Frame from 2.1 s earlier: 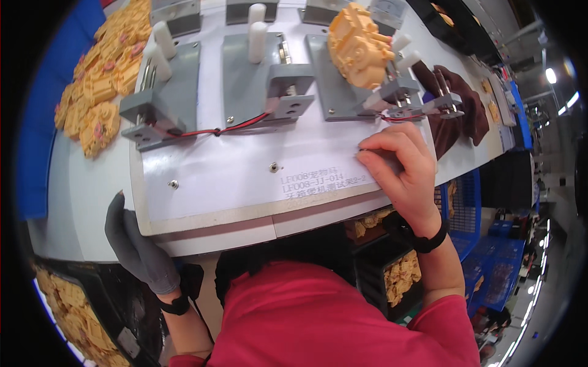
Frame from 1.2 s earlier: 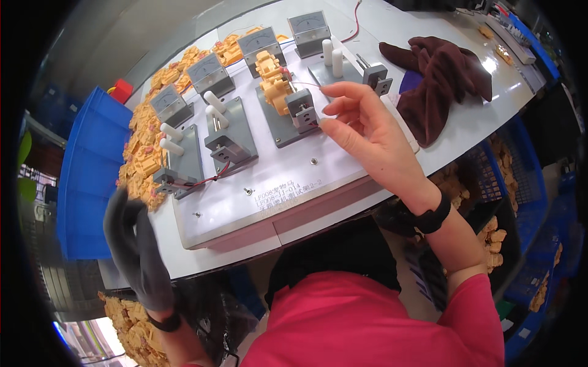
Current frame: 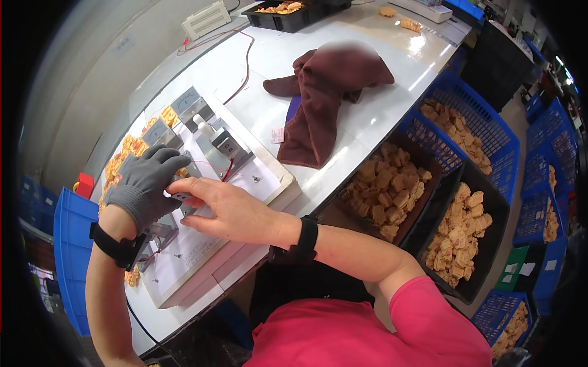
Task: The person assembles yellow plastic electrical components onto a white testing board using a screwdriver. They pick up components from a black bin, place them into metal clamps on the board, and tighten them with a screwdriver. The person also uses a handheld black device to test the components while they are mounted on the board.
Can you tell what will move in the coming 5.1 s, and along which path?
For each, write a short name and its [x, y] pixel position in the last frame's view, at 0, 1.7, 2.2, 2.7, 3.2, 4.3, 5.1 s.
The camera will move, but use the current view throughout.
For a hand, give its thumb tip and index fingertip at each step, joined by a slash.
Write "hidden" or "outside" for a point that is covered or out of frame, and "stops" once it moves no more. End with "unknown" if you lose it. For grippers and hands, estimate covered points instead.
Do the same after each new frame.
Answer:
yellow plastic gearbox: [182, 173] [170, 167] stops
gray metal sliding clamp: [187, 198] hidden hidden hidden hidden [244, 160] [209, 172]
left hand: [176, 200]/[185, 163] [176, 298]/[166, 285] [177, 298]/[169, 286] [177, 297]/[167, 285] [186, 304]/[172, 293] [169, 316]/[169, 300] [122, 281]/[105, 256]
right hand: [188, 222]/[172, 188] [236, 195]/[230, 185] [243, 195]/[239, 189] [241, 190]/[240, 183] [256, 194]/[249, 190] unknown

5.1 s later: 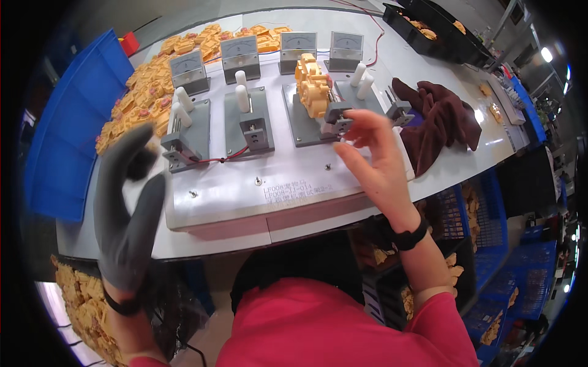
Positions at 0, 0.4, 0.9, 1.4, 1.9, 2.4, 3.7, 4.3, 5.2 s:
yellow plastic gearbox: [312, 85] [302, 105] [330, 39] [423, 232] [451, 272] hidden hidden hidden hidden
yellow plastic gearbox: [134, 161] [134, 161] [134, 161] [134, 161] [134, 161] [145, 173] [111, 166] [149, 105] [173, 112]
gray metal sliding clamp: [337, 120] [325, 120] [348, 122] [333, 122] stops
gray metal sliding clamp: [178, 151] [178, 151] [178, 151] [178, 151] [178, 151] [178, 151] [178, 153] [173, 165] [174, 152]
left hand: [154, 180]/[145, 127] [287, 112]/[305, 98] [300, 35]/[349, 26] [365, 290]/[418, 237] [128, 164]/[116, 146] [147, 190]/[137, 159] [118, 189]/[106, 158] [143, 117]/[144, 97] [159, 121]/[180, 65]
right hand: [337, 150]/[348, 115] [324, 157]/[328, 133] [339, 137]/[352, 105] [416, 242]/[426, 220] [443, 269]/[445, 268] [356, 244]/[341, 209] [195, 174]/[189, 142] [186, 199]/[178, 172] [197, 184]/[198, 148]

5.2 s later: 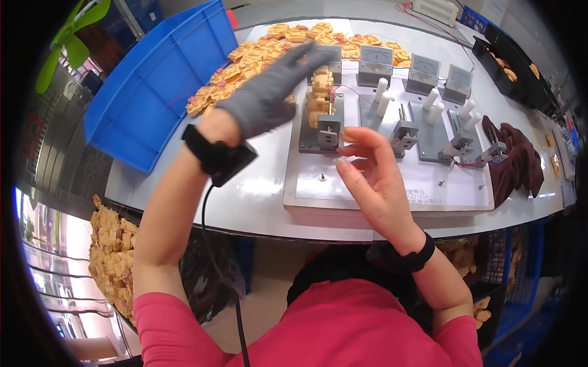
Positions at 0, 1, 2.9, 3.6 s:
yellow plastic gearbox: hidden [267, 140] [219, 149] [236, 98]
gray metal sliding clamp: [405, 136] [405, 136] [402, 138] [400, 147]
left hand: [292, 99]/[333, 55] [257, 155]/[273, 138] [211, 170]/[225, 131] [224, 123]/[240, 108]
right hand: [339, 169]/[343, 136] [327, 182]/[327, 177] [407, 165]/[413, 131] [395, 175]/[398, 144]

